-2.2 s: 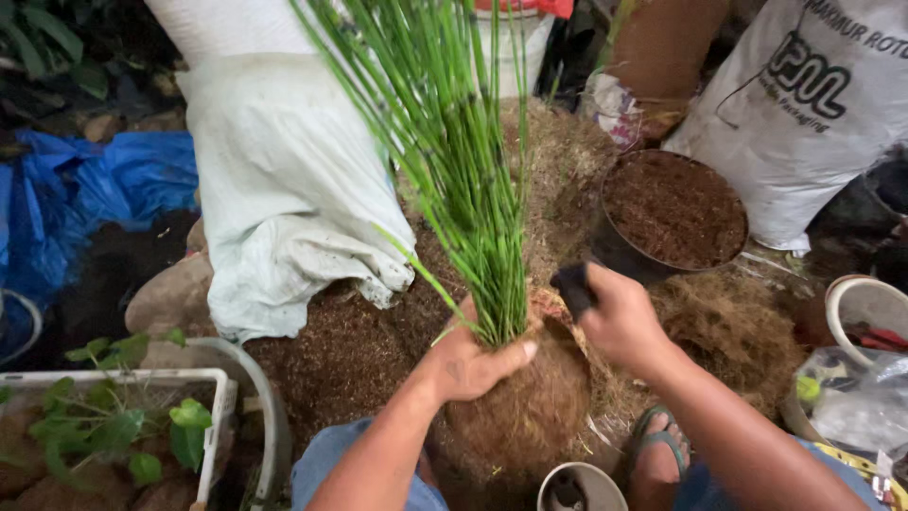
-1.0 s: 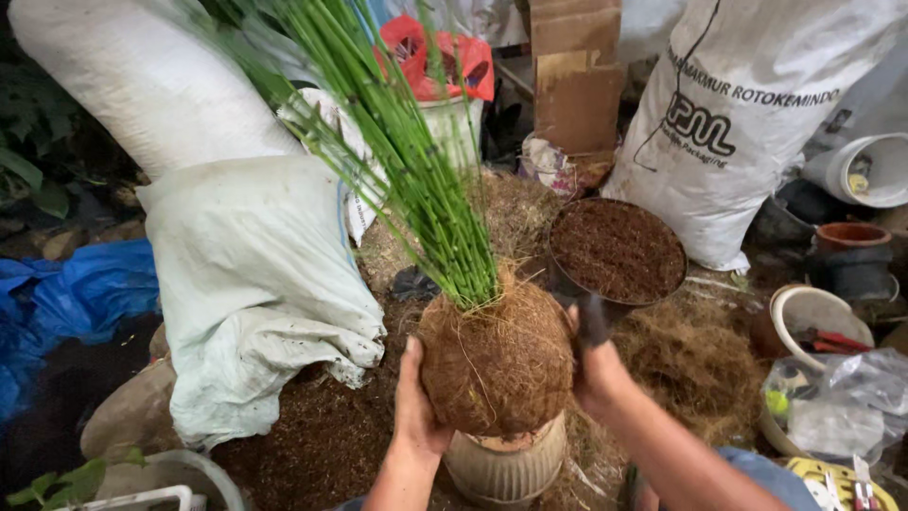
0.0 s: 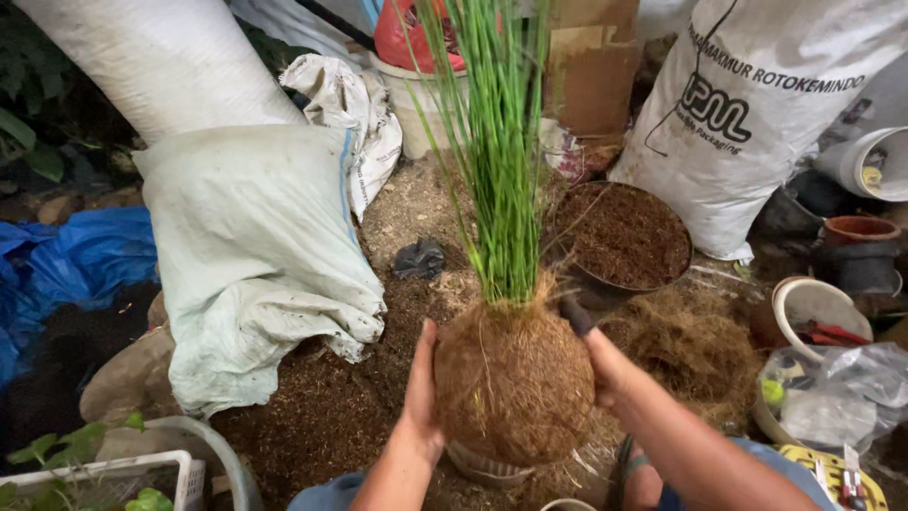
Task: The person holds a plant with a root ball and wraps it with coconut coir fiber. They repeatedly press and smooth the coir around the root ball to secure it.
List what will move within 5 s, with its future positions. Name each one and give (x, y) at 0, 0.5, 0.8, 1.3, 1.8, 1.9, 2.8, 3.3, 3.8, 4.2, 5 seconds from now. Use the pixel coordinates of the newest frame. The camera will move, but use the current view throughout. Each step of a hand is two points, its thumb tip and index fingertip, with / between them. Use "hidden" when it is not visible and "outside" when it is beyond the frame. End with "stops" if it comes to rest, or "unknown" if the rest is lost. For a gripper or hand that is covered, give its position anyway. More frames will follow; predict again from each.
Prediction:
horsetail plant with coir-wrapped root ball: (514, 372) (520, 369) (522, 362) (518, 356) (530, 357) (531, 357) (517, 329) (496, 314) (492, 339) (488, 328) (465, 315)
left hand: (425, 323)/(465, 333) (419, 315)/(458, 310) (450, 342)/(450, 318) (484, 362)/(432, 302) (527, 373)/(473, 309) (541, 389)/(481, 317) (500, 399)/(429, 329) (468, 390)/(413, 324) (396, 350)/(454, 314) (394, 335)/(451, 293) (392, 342)/(439, 300)
right hand: (572, 311)/(549, 337) (565, 334)/(534, 336) (572, 339)/(533, 343) (576, 323)/(533, 320) (576, 330)/(537, 325) (574, 329)/(536, 325) (596, 318)/(552, 306) (602, 313)/(549, 284) (578, 290)/(537, 281) (504, 321)/(516, 246) (451, 331)/(509, 249)

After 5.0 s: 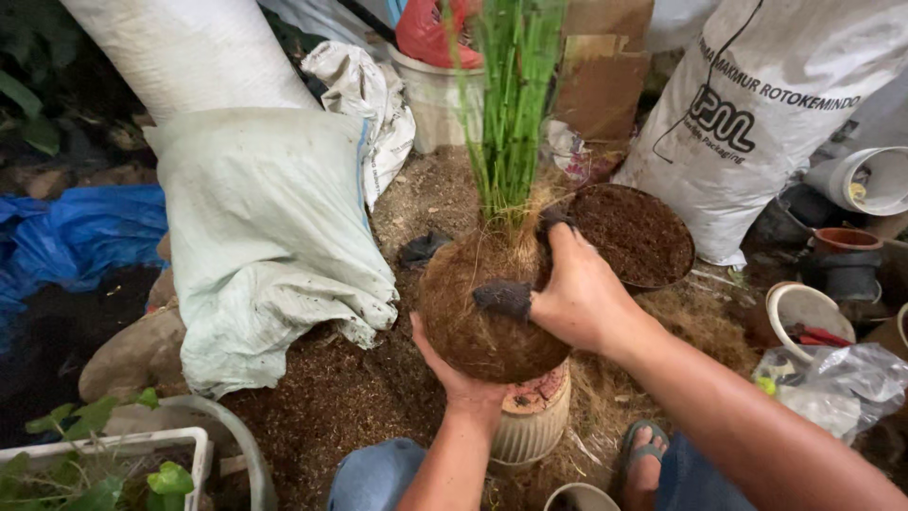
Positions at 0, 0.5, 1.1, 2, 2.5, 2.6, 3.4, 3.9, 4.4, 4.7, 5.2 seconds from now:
horsetail plant with coir-wrapped root ball: (490, 291) (472, 284) (476, 280) (489, 302) (524, 325) (527, 319) (526, 300) (505, 318) (520, 327) (540, 308) (509, 304)
left hand: (414, 318)/(458, 280) (397, 318)/(443, 273) (401, 324)/(437, 279) (415, 303)/(453, 271) (435, 305)/(492, 285) (430, 307)/(477, 296) (427, 325)/(486, 292) (426, 316)/(470, 283) (426, 311)/(483, 287) (429, 332)/(472, 297) (414, 312)/(477, 277)
right hand: (484, 301)/(537, 227) (479, 308)/(522, 216) (540, 274)/(548, 224) (607, 304)/(570, 264) (594, 268)/(548, 285) (597, 275)/(549, 276) (619, 293)/(559, 279) (589, 287)/(544, 297) (583, 296)/(542, 303) (610, 278)/(564, 275) (613, 269)/(565, 275)

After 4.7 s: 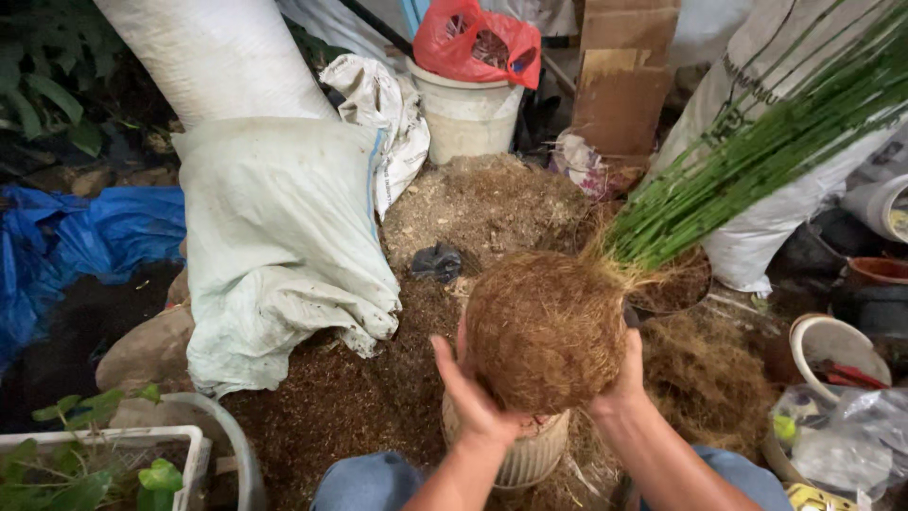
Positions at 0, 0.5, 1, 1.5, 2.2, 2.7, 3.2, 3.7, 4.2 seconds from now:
horsetail plant with coir-wrapped root ball: (546, 326) (516, 321) (526, 333) (527, 354) (547, 314) (569, 330) (574, 381) (543, 360) (563, 360)
left hand: (432, 345)/(479, 311) (418, 323)/(484, 292) (442, 332)/(503, 314) (462, 330)/(502, 305) (422, 340)/(482, 310) (461, 343)/(510, 306) (505, 343)/(507, 312) (485, 332)/(483, 306) (499, 342)/(466, 296)
right hand: (620, 300)/(574, 294) (624, 291)/(575, 293) (609, 288)/(569, 301) (597, 307)/(576, 281) (575, 282)/(560, 262) (593, 278)/(584, 270) (557, 350)/(548, 306) (525, 331)/(539, 272) (633, 318)/(591, 319)

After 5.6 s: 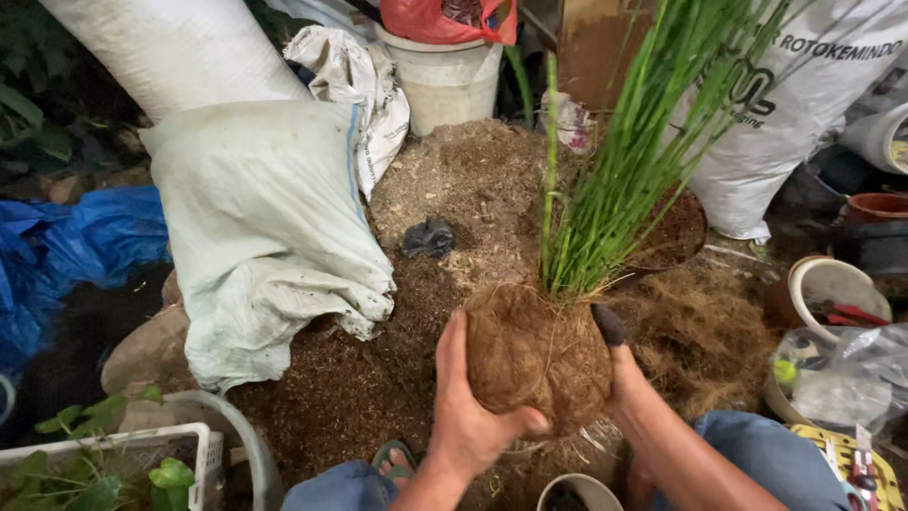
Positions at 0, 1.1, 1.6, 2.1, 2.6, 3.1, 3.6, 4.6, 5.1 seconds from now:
horsetail plant with coir-wrapped root ball: (541, 355) (546, 379) (551, 419) (545, 424) (528, 375) (544, 369) (541, 383) (536, 394) (545, 387)
left hand: (542, 427)/(451, 315) (530, 422)/(469, 319) (534, 455)/(497, 319) (516, 386)/(509, 318) (434, 351)/(486, 346) (498, 416)/(477, 326) (508, 429)/(469, 319) (433, 351)/(477, 344) (483, 380)/(483, 339)
right hand: (602, 311)/(558, 312) (576, 331)/(542, 325) (560, 355)/(536, 353) (547, 353)/(519, 358) (599, 288)/(583, 318) (635, 334)/(592, 327) (636, 354)/(591, 335) (593, 317)/(559, 312) (611, 330)/(577, 316)

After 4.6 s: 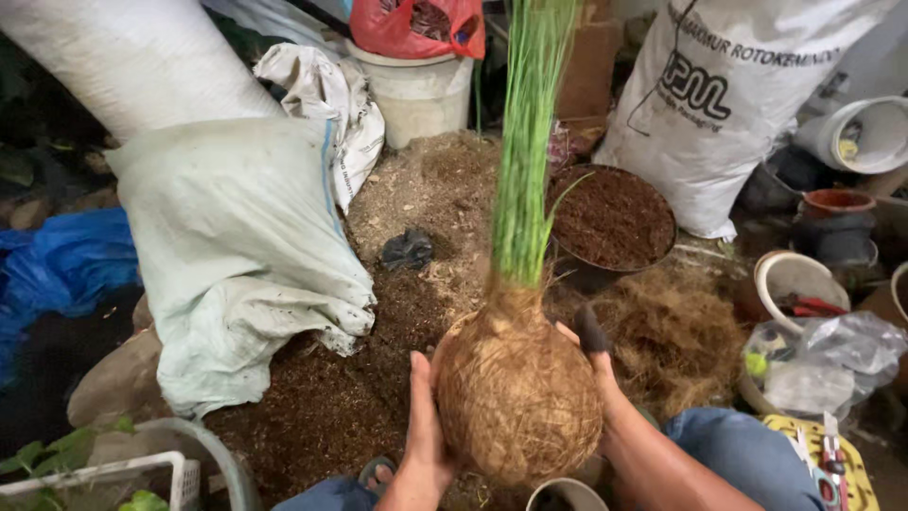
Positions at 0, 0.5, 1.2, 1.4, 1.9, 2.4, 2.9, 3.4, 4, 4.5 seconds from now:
horsetail plant with coir-wrapped root ball: (516, 389) (524, 382) (529, 387) (527, 382) (515, 373) (508, 379) (514, 368) (532, 351) (517, 348) (523, 369)
left hand: (410, 352)/(457, 342) (460, 379)/(462, 337) (449, 370)/(465, 361) (437, 364)/(474, 350) (479, 398)/(451, 324) (497, 410)/(451, 325) (526, 413)/(460, 323) (505, 427)/(459, 327) (454, 376)/(458, 324) (439, 343)/(495, 336)
right hand: (570, 311)/(538, 306) (586, 323)/(555, 310) (591, 292)/(560, 297) (617, 297)/(582, 300) (591, 343)/(565, 316) (537, 401)/(544, 324) (526, 384)/(531, 321) (575, 330)/(565, 320) (571, 333)/(570, 338) (565, 355)/(562, 341)

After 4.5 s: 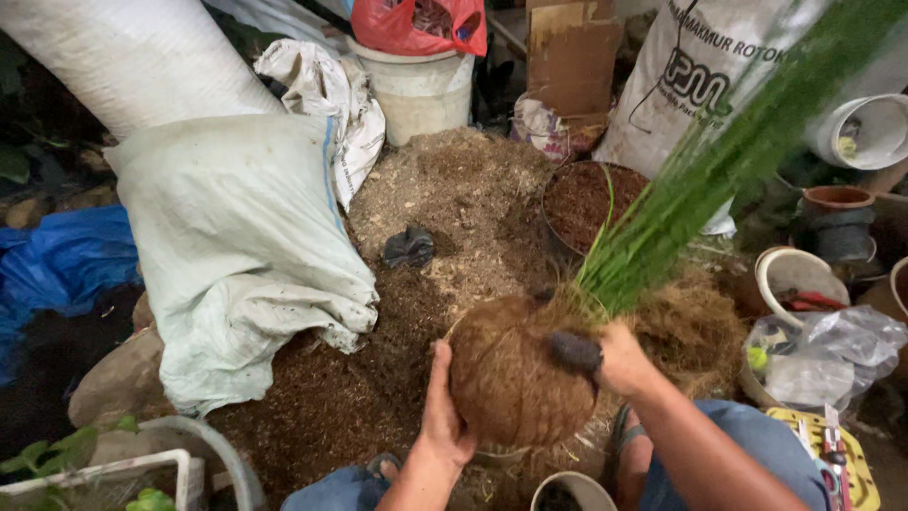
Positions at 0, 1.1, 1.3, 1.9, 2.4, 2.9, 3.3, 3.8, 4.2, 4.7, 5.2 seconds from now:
horsetail plant with coir-wrapped root ball: (522, 366) (525, 365) (524, 367) (556, 366) (540, 375) (541, 386) (546, 397) (536, 403) (537, 397) (537, 393) (533, 411)
left hand: (439, 343)/(494, 334) (443, 339)/(474, 319) (454, 340)/(448, 323) (485, 356)/(465, 324) (509, 412)/(476, 321) (525, 419)/(488, 325) (539, 418)/(500, 326) (519, 397)/(503, 356) (475, 383)/(469, 312) (529, 439)/(469, 335) (522, 412)/(486, 335)
right hand: (562, 352)/(559, 339) (521, 349)/(515, 282) (517, 383)/(521, 289) (604, 308)/(566, 311) (586, 317)/(557, 319) (571, 328)/(549, 325) (562, 337)/(540, 333) (540, 338)/(518, 334) (549, 332)/(523, 343) (543, 336)/(525, 338) (543, 330)/(519, 351)

